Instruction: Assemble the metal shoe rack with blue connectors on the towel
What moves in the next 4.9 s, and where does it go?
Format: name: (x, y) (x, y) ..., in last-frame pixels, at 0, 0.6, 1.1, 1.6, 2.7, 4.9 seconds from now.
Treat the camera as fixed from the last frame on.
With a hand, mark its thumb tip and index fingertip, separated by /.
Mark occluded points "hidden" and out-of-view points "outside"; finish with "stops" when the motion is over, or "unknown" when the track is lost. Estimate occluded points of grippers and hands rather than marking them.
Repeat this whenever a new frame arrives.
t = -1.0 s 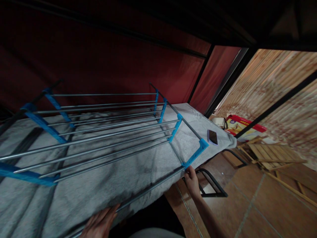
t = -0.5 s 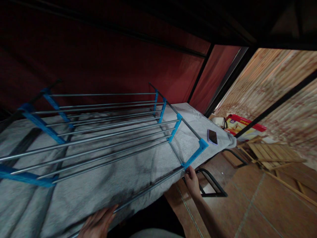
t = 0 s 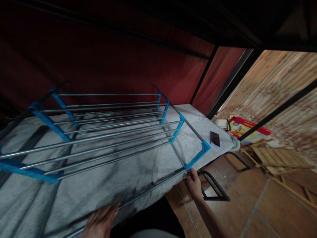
metal shoe rack with blue connectors: (121, 137) (120, 139) (129, 146) stops
silver metal rod: (134, 200) (129, 204) (134, 205) (133, 203) (135, 201) (132, 208)
silver metal rod: (133, 197) (128, 201) (135, 200) (134, 199) (136, 197) (129, 178)
left hand: (114, 217)/(121, 207) (116, 214)/(122, 204) (116, 220)/(127, 208) outside outside outside
right hand: (188, 176)/(187, 168) (187, 175)/(187, 169) (155, 198)/(150, 189) (150, 198)/(141, 199) (158, 191)/(144, 196) outside

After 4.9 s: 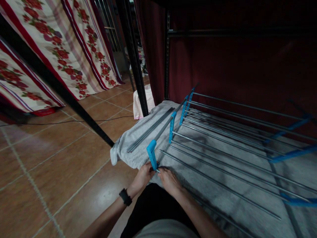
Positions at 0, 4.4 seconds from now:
silver metal rod: (211, 180) (207, 169)
left hand: (154, 173)/(158, 171) (168, 151)/(165, 152)
right hand: (160, 175)/(157, 174) (181, 156)/(176, 152)

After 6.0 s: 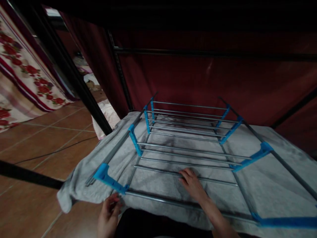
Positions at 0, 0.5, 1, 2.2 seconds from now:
silver metal rod: (184, 175) (181, 171) (184, 173) (198, 196)
right hand: (182, 177)/(179, 173) (184, 173)/(180, 172) (188, 178)/(182, 172) (207, 209)/(192, 196)

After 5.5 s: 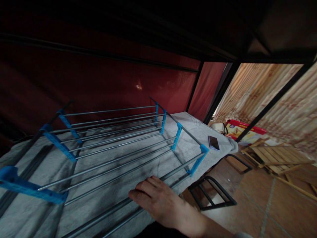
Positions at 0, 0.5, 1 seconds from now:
right hand: (138, 205)/(129, 196) (142, 200)/(132, 192) (158, 194)/(138, 194)

